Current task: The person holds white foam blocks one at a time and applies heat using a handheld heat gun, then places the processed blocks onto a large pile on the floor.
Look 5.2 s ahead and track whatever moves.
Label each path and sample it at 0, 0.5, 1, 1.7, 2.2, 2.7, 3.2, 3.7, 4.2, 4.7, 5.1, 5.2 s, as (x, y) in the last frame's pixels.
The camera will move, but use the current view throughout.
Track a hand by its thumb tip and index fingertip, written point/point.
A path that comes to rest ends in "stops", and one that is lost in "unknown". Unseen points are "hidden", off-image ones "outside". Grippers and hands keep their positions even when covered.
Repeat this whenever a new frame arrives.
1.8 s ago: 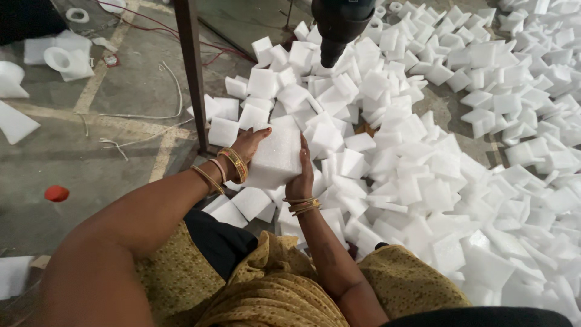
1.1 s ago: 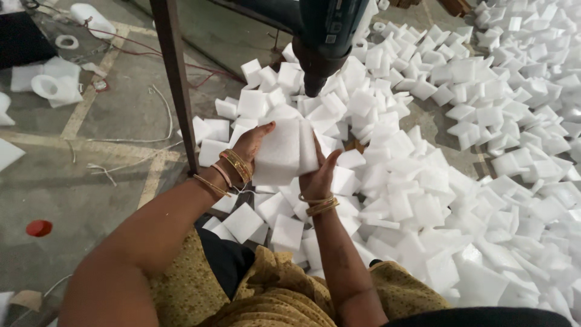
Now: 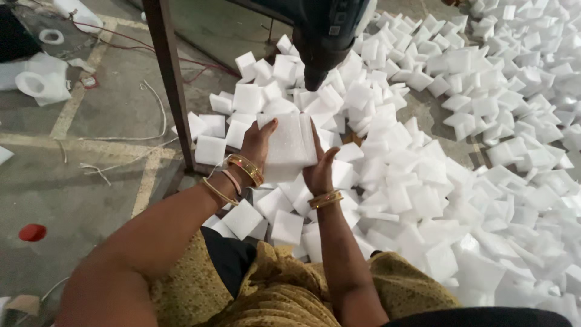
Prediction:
white foam corner block: (288, 144) (271, 160) (252, 148) (264, 160) (297, 131) (299, 119) (265, 163) (261, 176) (293, 174) hidden hidden hidden
left hand: (275, 120)/(278, 122) (262, 135)/(264, 135) (234, 121)/(238, 126) (254, 141)/(270, 123) (282, 97)/(281, 82) (275, 77)/(288, 83) (253, 117)/(257, 122) (261, 129)/(262, 122) (251, 139)/(238, 134) (252, 179)/(245, 171) (243, 193)/(242, 182) (232, 200)/(232, 188)
right hand: (340, 148)/(308, 122) (309, 171)/(290, 137) (301, 160)/(291, 137) (277, 178)/(278, 162) (316, 133)/(317, 124) (311, 115)/(317, 107) (279, 152)/(276, 147) (277, 163)/(270, 165) (312, 176)/(306, 163) (434, 165)/(441, 161) (392, 163)/(401, 147) (394, 162)/(396, 144)

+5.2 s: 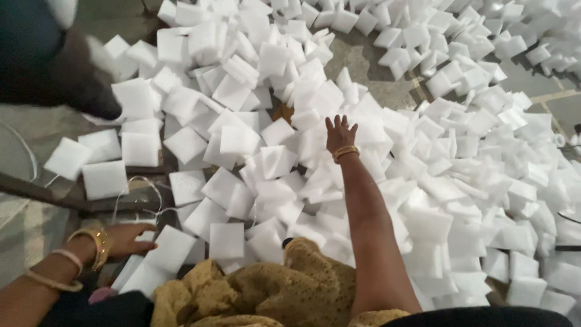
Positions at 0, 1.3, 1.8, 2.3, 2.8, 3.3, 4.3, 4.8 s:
white foam square: hidden hidden hidden (337, 168) (210, 220) (180, 195) (156, 188) (145, 188)
white foam square: hidden hidden hidden hidden hidden (285, 188) (198, 192) (185, 216)
left hand: (154, 247)/(155, 229) (154, 242)/(158, 227) (150, 248)/(150, 234) (156, 244)/(162, 224) (200, 231)/(195, 214) (169, 194)/(170, 195) (152, 164)/(150, 148) (139, 179)/(143, 151)
right hand: (332, 138)/(329, 118) (372, 151)/(371, 143) (343, 157)/(342, 150) (345, 174)/(349, 162) (238, 209)/(234, 191) (302, 192)/(298, 182) (218, 196)/(217, 178) (207, 220)/(202, 210)

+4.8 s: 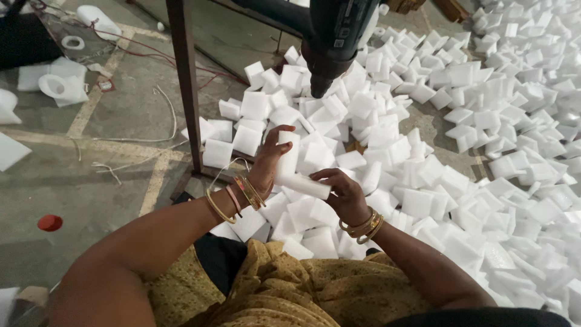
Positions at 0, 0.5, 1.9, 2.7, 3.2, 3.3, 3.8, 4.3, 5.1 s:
white foam square: (287, 156) (286, 163) (292, 120) (287, 146) (288, 159) (288, 160) (288, 177) (284, 198) (292, 177)
white foam square: (304, 186) (302, 203) (326, 122) (323, 146) (323, 156) (322, 158) (313, 179) (309, 188) (315, 188)
left hand: (289, 148)/(293, 131) (280, 185)/(291, 144) (286, 100)/(295, 102) (290, 141)/(301, 141) (288, 153)/(296, 158) (289, 154)/(297, 159) (279, 137)/(302, 139) (277, 135)/(310, 137) (282, 155)/(306, 146)
right hand: (317, 195)/(321, 185) (325, 206)/(321, 205) (338, 114)/(333, 103) (336, 141)/(339, 123) (333, 149)/(337, 133) (333, 150)/(336, 134) (318, 168)/(316, 156) (317, 176)/(312, 164) (318, 166)/(306, 160)

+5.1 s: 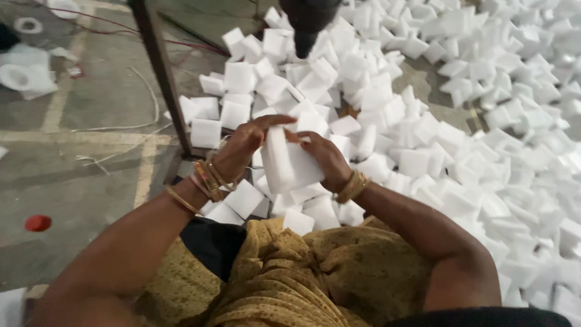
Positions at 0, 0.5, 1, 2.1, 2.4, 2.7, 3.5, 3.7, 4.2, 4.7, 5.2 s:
white foam square: (278, 159) (246, 136) (247, 136) (261, 134) (260, 134) (260, 134) (271, 93) (267, 70) (269, 102) (248, 132) (233, 110)
white foam square: (304, 167) (270, 161) (246, 157) hidden hidden hidden hidden hidden hidden hidden hidden
white foam square: hidden hidden (317, 177) (289, 132) (287, 133) (286, 134) (305, 87) (303, 74) (294, 96) (270, 128) (257, 103)
left hand: (263, 137)/(290, 124) (248, 119)/(248, 120) (243, 116)/(245, 114) (251, 116)/(253, 111) (249, 116)/(254, 112) (249, 114)/(253, 109) (254, 65)/(268, 69) (242, 46)/(254, 44) (253, 84)/(258, 78) (236, 115)/(239, 107) (196, 94)/(212, 92)
right hand: (305, 143)/(293, 139) (308, 154)/(313, 133) (322, 172)/(329, 164) (296, 132)/(290, 111) (295, 133)/(290, 111) (295, 134)/(288, 112) (311, 80)/(305, 62) (311, 48)/(306, 34) (303, 94)/(294, 73) (277, 126)/(265, 105) (265, 140)/(259, 124)

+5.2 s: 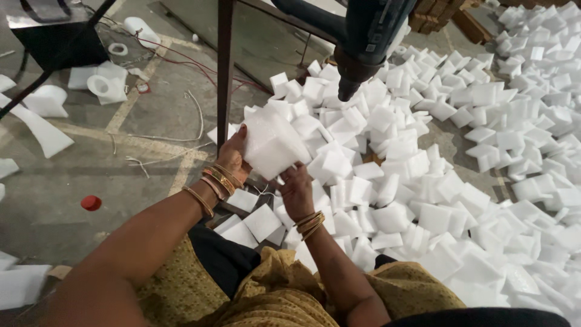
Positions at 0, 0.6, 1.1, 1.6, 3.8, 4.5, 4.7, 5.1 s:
white foam square: (271, 144) (275, 176) (311, 155) (314, 147) (418, 122) hidden hidden hidden
left hand: (244, 126)/(256, 126) (279, 148)/(278, 143) (291, 120)/(304, 126) (295, 117)/(306, 121) (260, 176)/(252, 168) (267, 196)/(265, 183) (262, 197)/(261, 185) (262, 198)/(263, 186)
right hand: (295, 173)/(292, 158) (289, 182)/(292, 160) (327, 163)/(333, 151) (326, 147)/(331, 134) (427, 165)/(433, 160) (358, 232)/(359, 222) (353, 250)/(352, 226) (362, 237)/(359, 230)

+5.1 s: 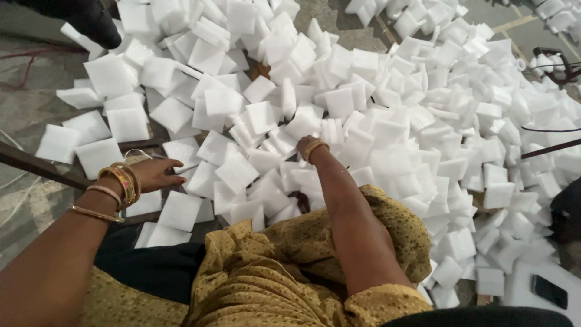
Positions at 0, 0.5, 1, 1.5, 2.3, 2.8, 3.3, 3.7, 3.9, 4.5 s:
white foam square: hidden hidden hidden hidden hidden hidden hidden (307, 86) (306, 86) (298, 97)
left hand: (184, 181)/(180, 164) (184, 178)/(180, 161) (189, 185)/(187, 166) (220, 240)/(224, 212) (219, 199)/(226, 186) (222, 207)/(229, 191) (219, 200)/(222, 185) (214, 207)/(219, 190) (216, 208)/(221, 191) (216, 205)/(222, 185)
right hand: (309, 157)/(304, 151) (364, 124)/(361, 122) (383, 106)/(379, 100) (337, 54)/(341, 42) (326, 65)/(322, 64) (362, 87)/(351, 86) (314, 61)/(312, 55) (327, 86)/(315, 78) (327, 90)/(315, 84) (326, 103)/(313, 98)

